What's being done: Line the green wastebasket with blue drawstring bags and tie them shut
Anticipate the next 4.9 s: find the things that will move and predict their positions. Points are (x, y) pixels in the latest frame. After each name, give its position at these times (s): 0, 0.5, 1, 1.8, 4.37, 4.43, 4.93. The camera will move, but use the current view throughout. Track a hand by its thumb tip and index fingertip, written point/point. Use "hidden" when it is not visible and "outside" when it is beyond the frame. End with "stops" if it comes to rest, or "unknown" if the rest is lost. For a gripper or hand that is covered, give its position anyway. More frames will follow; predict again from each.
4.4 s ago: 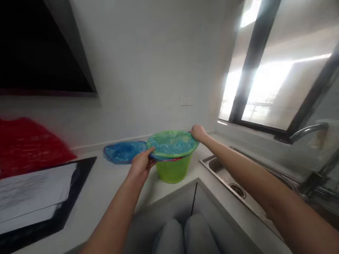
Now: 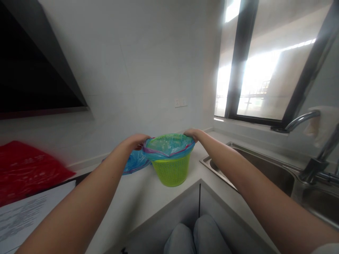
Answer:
blue drawstring bag: (169, 147) (168, 149) (168, 144) (167, 146) (167, 140) (168, 139) (169, 143)
right hand: (182, 137)/(182, 140) (178, 136)/(178, 138) (177, 123)/(178, 124) (161, 126)/(160, 127) (207, 124)/(205, 124) (208, 122)/(206, 122) (200, 128)/(205, 131)

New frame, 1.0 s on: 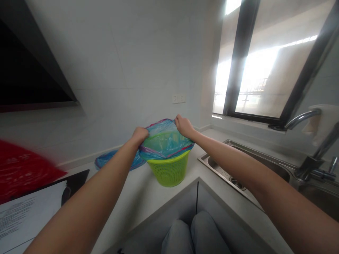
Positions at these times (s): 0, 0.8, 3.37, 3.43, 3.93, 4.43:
left hand: (150, 133)/(149, 132) (156, 126)/(154, 126) unknown
right hand: (175, 120)/(176, 121) (158, 123)/(157, 124) (206, 122)/(204, 121) (207, 119)/(205, 119) (199, 125)/(204, 128) (191, 122)/(196, 131)

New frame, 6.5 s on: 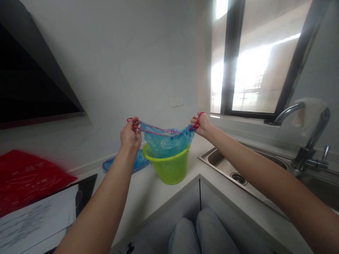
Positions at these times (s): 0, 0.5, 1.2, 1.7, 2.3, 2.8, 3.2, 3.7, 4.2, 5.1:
blue drawstring bag: (167, 141) (168, 146) (167, 145) (171, 146) (170, 145) (169, 145) (171, 147) (168, 148) (168, 146) (169, 145)
left hand: (133, 118)/(135, 119) (149, 122)/(136, 113) (140, 119)/(142, 116) (167, 117)/(172, 116) (171, 121)/(164, 121) (168, 123)/(165, 122) (170, 127)/(170, 125) (167, 131)/(167, 133) (161, 130)/(162, 128) (163, 130)/(159, 124)
right hand: (196, 113)/(197, 116) (188, 116)/(191, 116) (185, 119)/(186, 116) unknown

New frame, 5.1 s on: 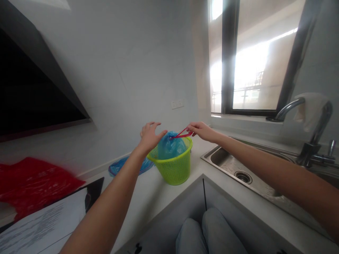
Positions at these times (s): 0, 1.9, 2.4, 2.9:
blue drawstring bag: (171, 146) hidden hidden (104, 211)
right hand: (186, 128)/(188, 133) (192, 132)/(191, 133) (187, 145)/(186, 147) (122, 178)/(118, 168)

